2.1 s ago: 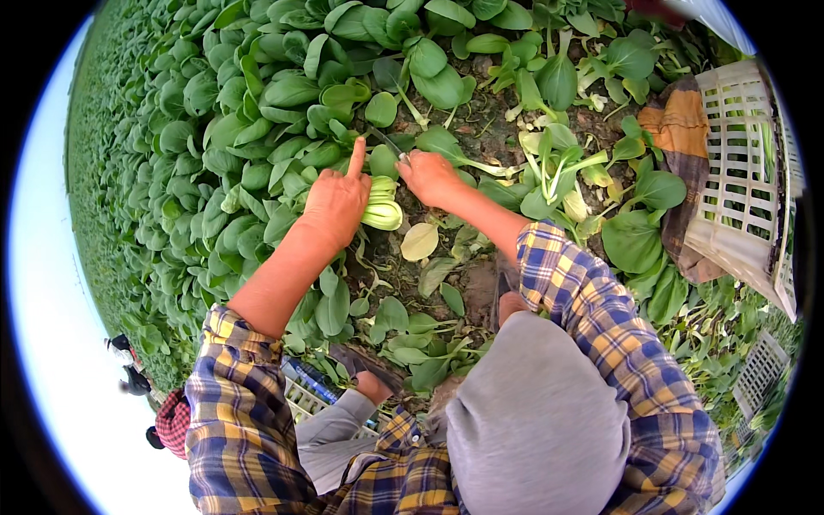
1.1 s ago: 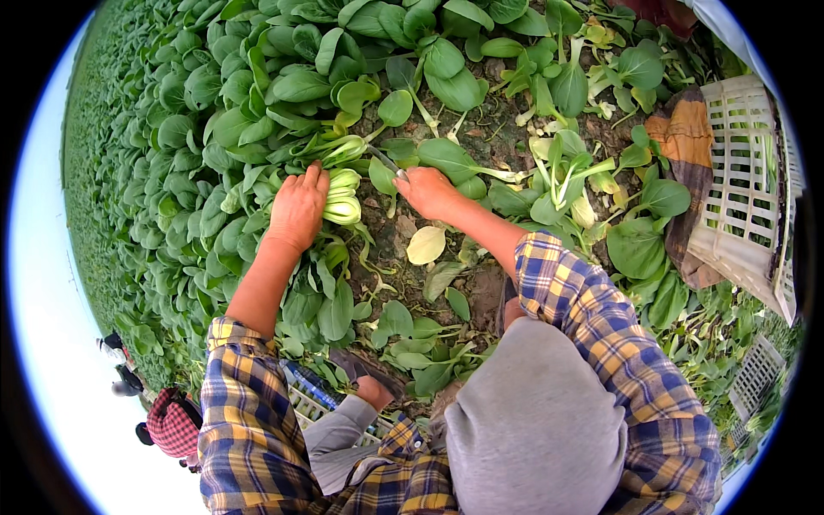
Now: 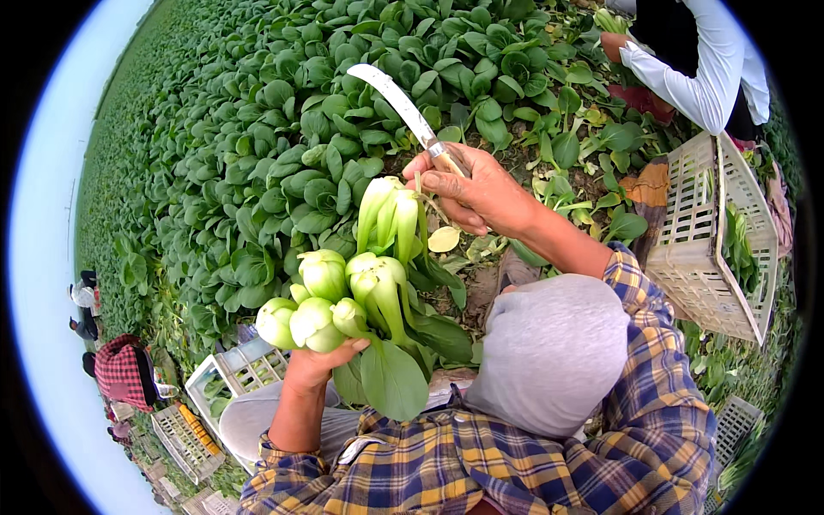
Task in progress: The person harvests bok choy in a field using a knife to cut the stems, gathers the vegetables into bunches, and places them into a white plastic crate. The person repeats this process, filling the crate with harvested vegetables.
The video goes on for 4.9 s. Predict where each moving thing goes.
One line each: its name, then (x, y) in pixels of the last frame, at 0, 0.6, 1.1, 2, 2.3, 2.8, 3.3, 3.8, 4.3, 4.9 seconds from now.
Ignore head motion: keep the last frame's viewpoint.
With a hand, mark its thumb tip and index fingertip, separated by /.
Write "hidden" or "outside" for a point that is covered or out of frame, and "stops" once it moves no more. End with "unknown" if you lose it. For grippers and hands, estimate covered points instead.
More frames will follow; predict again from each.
curved harvesting knife: (416, 122) (187, 267) (230, 273) (259, 281) (245, 202) (308, 179) (308, 192) (304, 208) (547, 76) (541, 146)
bunch of bok choy: (360, 309) (310, 401) (315, 404) (315, 389) (233, 447) (199, 405) (227, 384) (223, 383) hidden hidden
left hand: (360, 347)/(349, 308) (306, 429)/(293, 378) (304, 432)/(308, 381) (303, 396)/(295, 349) (215, 460)/(207, 410) (186, 408)/(191, 402) (210, 381)/(227, 392) (230, 384)/(215, 389) (206, 391)/(198, 388) (474, 167)/(475, 161)
right hand: (425, 179)/(420, 179) (272, 341)/(250, 293) (263, 332)/(270, 255) (286, 308)/(299, 304) (271, 238)/(281, 226) (328, 212)/(341, 208) (321, 225)/(343, 218) (324, 249)/(334, 238) (552, 128)/(539, 140) (536, 156)/(542, 165)

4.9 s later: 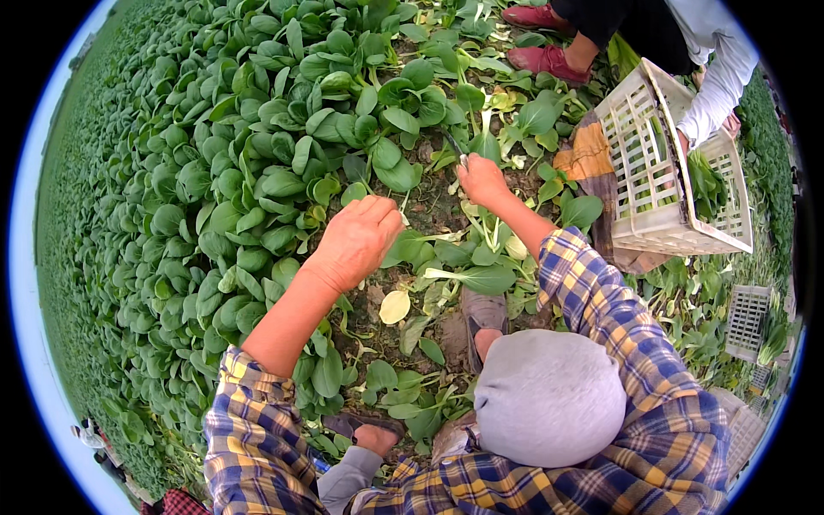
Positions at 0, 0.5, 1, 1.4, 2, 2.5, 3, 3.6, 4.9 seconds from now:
curved harvesting knife: (460, 153) (449, 123) (428, 119) (426, 122) (424, 128) (428, 118) (432, 118) (443, 168) (391, 164)
bunch of bok choy: hidden (376, 100) (371, 112) (373, 116) (382, 111) (379, 124) (375, 129) (436, 279) (339, 177)
left hand: (395, 230)/(393, 222) (359, 123)/(366, 113) (352, 138)/(364, 125) (355, 140)/(363, 133) (385, 105)/(383, 93) (376, 133)/(374, 132) (372, 136)/(368, 130) (440, 267)/(433, 241) (336, 187)/(336, 171)
right hand: (458, 167)/(468, 172) (450, 143)/(460, 151) (430, 132)/(442, 138) (428, 136)/(440, 146) (440, 156)/(437, 147) (436, 132)/(446, 134) (440, 133)/(449, 134) (452, 219)/(429, 217) (392, 178)/(403, 193)

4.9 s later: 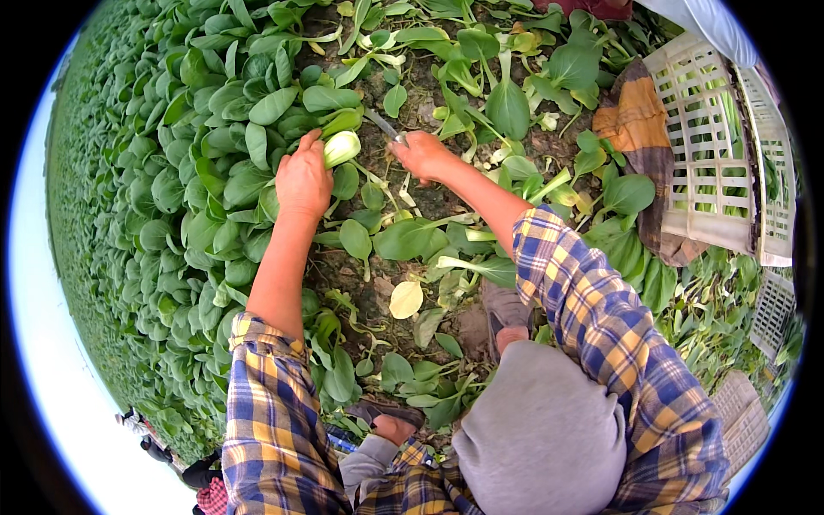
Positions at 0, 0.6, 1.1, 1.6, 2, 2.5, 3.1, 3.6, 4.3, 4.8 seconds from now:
curved harvesting knife: (388, 129) (390, 150) (384, 126) (440, 159) (399, 204) (382, 155) (363, 171) (407, 169) (356, 187) (341, 207)
bunch of bok choy: (322, 157) (314, 167) (324, 172) (407, 296) (391, 314) (317, 194) (311, 226) (367, 331) (330, 285) (293, 266)
left hand: (322, 169)/(319, 150) (317, 181)/(313, 161) (328, 182)/(325, 162) (408, 305)/(404, 269) (416, 311)/(413, 282) (313, 206)/(311, 196) (308, 234)/(309, 223) (388, 324)/(370, 288) (349, 274)/(325, 249) (295, 282)/(288, 260)
right hand: (390, 146)/(406, 161) (401, 174)/(419, 173) (393, 148)/(408, 147) (424, 196)/(422, 192) (399, 268)/(397, 253) (397, 191)/(416, 179) (374, 194)/(383, 190) (405, 225)/(393, 212) (366, 223)/(374, 218) (353, 219)/(365, 213)

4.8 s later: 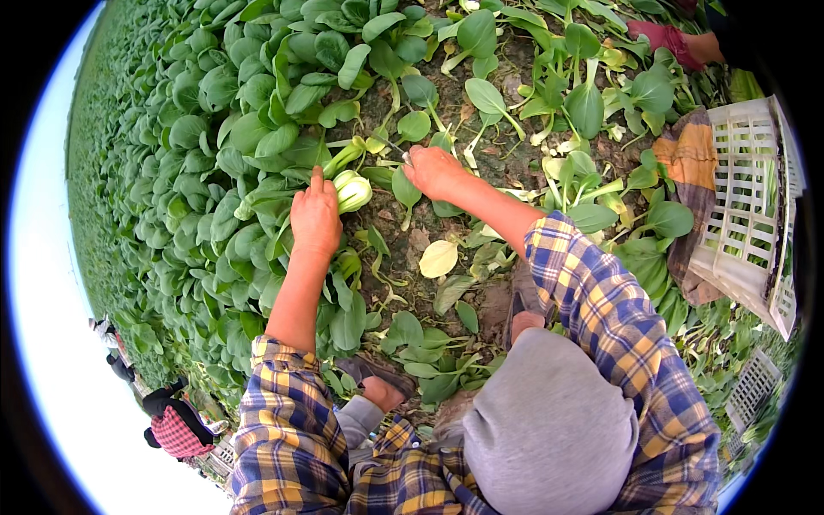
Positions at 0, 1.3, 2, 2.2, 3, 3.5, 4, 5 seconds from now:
curved harvesting knife: (397, 152) (428, 158) (489, 142) (446, 122) (390, 94) (398, 114) (466, 87) (438, 179)
bunch of bok choy: (330, 197) (337, 221) (413, 260) (406, 236) (328, 136) (317, 145) (380, 262) (398, 291)
left hand: (326, 215)/(326, 190) (334, 236)/(332, 201) (454, 282)/(412, 202) (436, 243)/(421, 205) (317, 143)/(324, 120) (310, 164)/(312, 138) (413, 282)/(382, 225) (383, 293)/(415, 245)
right hand: (406, 167)/(418, 165) (429, 194)/(434, 193) (462, 202)/(450, 181) (450, 170)/(447, 162) (392, 107)/(406, 115) (400, 122)/(413, 122) (448, 151)/(444, 135) (485, 219)/(491, 205)

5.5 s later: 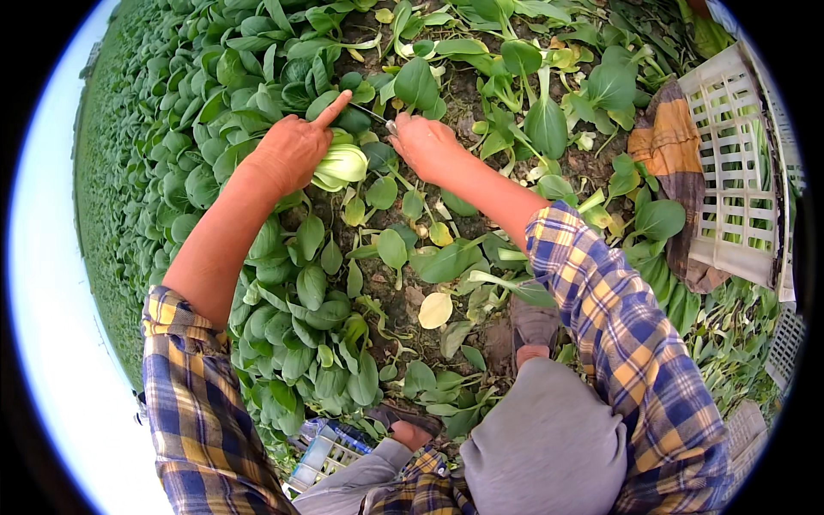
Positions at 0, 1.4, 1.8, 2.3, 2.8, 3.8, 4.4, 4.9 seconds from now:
curved harvesting knife: (377, 117) (383, 125) (370, 153) (257, 366) outside outside outside outside
bunch of bok choy: (322, 165) (286, 219) (355, 359) (344, 458) outside outside outside outside
single bok choy leaf: hidden hidden (430, 316) (413, 452) outside outside outside outside
left hand: (298, 158)/(311, 146) (277, 229)/(282, 206) (367, 392)/(344, 342) (326, 483)/(312, 424) outside/(318, 511) outside/(377, 502) outside outside
right hand: (398, 140)/(408, 132) (392, 148)/(408, 152) (402, 207)/(373, 221) (325, 423)/(317, 385) outside outside outside outside

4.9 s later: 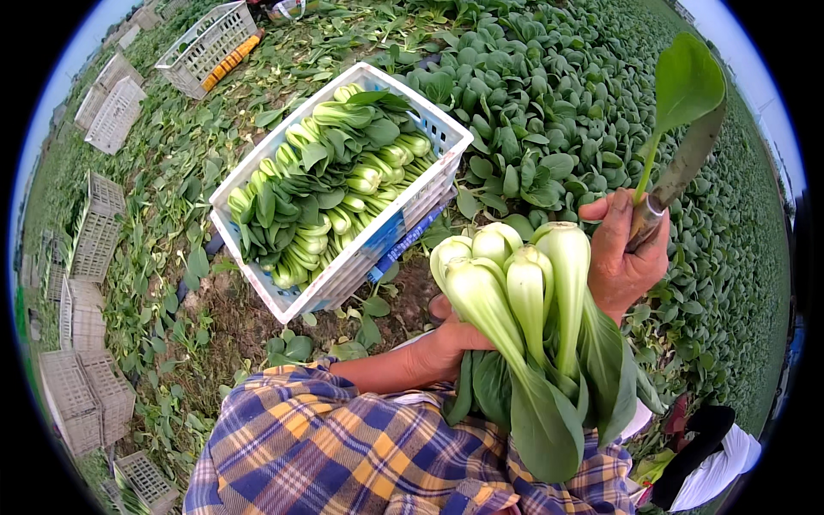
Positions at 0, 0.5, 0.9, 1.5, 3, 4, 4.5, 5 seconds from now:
curved harvesting knife: (672, 180) (533, 159) (462, 166) (454, 176) (662, 284) (657, 293) (705, 356) (705, 358)
bunch of bok choy: (534, 337) (399, 262) (407, 268) (410, 293) (282, 259) (278, 246) (285, 256) (281, 237)
single bok choy leaf: (681, 93) (483, 179) hidden hidden hidden hidden hidden hidden
left hand: (500, 335)/(534, 303) (377, 306)/(389, 268) (389, 299)/(398, 270) (411, 313)/(413, 266) (276, 277)/(329, 251) (306, 283)/(307, 231) (274, 272)/(262, 263) (270, 263)/(273, 244)
right hand: (616, 192)/(617, 197) (532, 197)/(542, 181) (465, 214)/(452, 205) (448, 243)/(459, 228) (641, 301)/(626, 284) (641, 306)/(626, 291) (697, 356)/(692, 336) (687, 366)/(682, 359)

